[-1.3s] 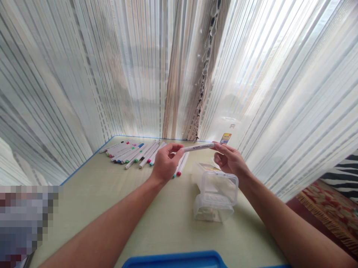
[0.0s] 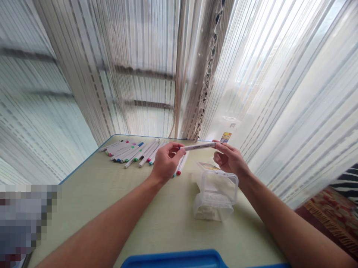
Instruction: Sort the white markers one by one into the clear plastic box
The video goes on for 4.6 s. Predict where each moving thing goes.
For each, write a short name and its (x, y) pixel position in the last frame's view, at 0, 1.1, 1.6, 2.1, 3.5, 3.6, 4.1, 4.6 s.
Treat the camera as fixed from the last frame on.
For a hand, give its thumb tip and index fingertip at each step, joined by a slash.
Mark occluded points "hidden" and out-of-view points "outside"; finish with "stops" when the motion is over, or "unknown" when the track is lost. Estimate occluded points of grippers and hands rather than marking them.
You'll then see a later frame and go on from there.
white marker with blue cap: (199, 147) (205, 147) (208, 148) (206, 148) (206, 149) (206, 149) (206, 149) (201, 148)
left hand: (187, 149)/(184, 148) (201, 153)/(198, 147) (206, 156)/(201, 149) (205, 156)/(200, 150) (204, 157)/(200, 150) (204, 158)/(200, 150) (203, 158)/(199, 151) (195, 154)/(192, 150)

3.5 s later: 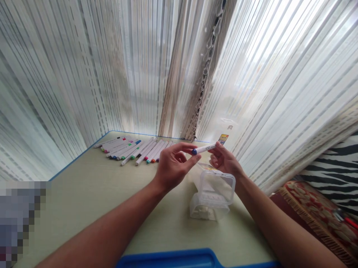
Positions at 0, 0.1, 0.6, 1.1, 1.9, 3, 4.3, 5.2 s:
left hand: (203, 157)/(199, 150) (202, 158)/(199, 150) (202, 158)/(198, 151) (194, 154)/(191, 150) (191, 154)/(188, 150) (192, 154)/(191, 149) (188, 154)/(188, 153) (196, 156)/(193, 149)
right hand: (216, 142)/(214, 148) (216, 142)/(214, 148) (216, 142)/(215, 147) (213, 143)/(213, 147) (216, 143)/(212, 146) (215, 144)/(213, 147) (213, 149)/(210, 144) (219, 142)/(217, 143)

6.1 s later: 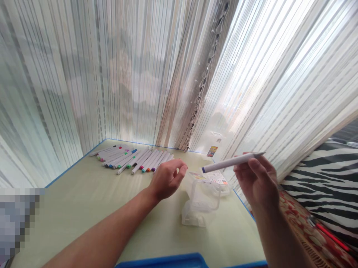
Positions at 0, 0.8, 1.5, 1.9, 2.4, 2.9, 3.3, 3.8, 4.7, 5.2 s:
white marker with blue cap: (230, 162) (201, 200) (193, 195) (193, 190) (193, 193) stops
white marker with red cap: (171, 158) (171, 158) (171, 158) (171, 158) (171, 158) (171, 158) (171, 158) (171, 158) (185, 166) (186, 159)
left hand: (185, 167)/(187, 172) (196, 182)/(198, 176) (196, 181)/(199, 180) (196, 180)/(199, 178) (196, 182)/(199, 180) (187, 172)/(189, 173) (179, 173)/(178, 173) (178, 181)/(176, 175) (174, 169)/(172, 170) (173, 162)/(174, 162)
right hand: (248, 159)/(246, 157) (203, 210)/(202, 203) (203, 209)/(194, 200) (205, 218)/(196, 204) (207, 222)/(195, 202) (224, 145)/(218, 148) (198, 161)/(197, 166) (197, 162)/(196, 166) (199, 158)/(197, 164) (201, 154)/(197, 159)

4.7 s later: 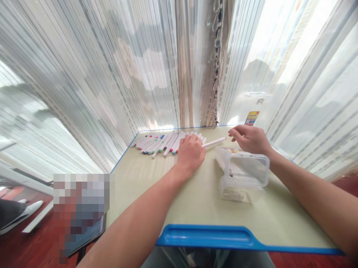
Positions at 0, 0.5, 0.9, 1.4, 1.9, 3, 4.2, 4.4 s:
white marker with red cap: (213, 142) (213, 134) (213, 134) (214, 130) (212, 132) (212, 128) (212, 134) (211, 134)
left hand: (203, 148)/(201, 148) (200, 141)/(201, 140) (201, 140)/(202, 138) (197, 134)/(201, 133) (202, 134)/(199, 136) (193, 132)/(195, 128) (202, 134)/(201, 136) (197, 134)/(201, 135)
right hand: (231, 131)/(230, 137) (234, 125)/(229, 132) (232, 124)/(232, 132) (234, 124)/(233, 126) (226, 131)/(228, 129) (232, 127)/(228, 123) (227, 129)/(231, 130) (229, 127)/(230, 130)

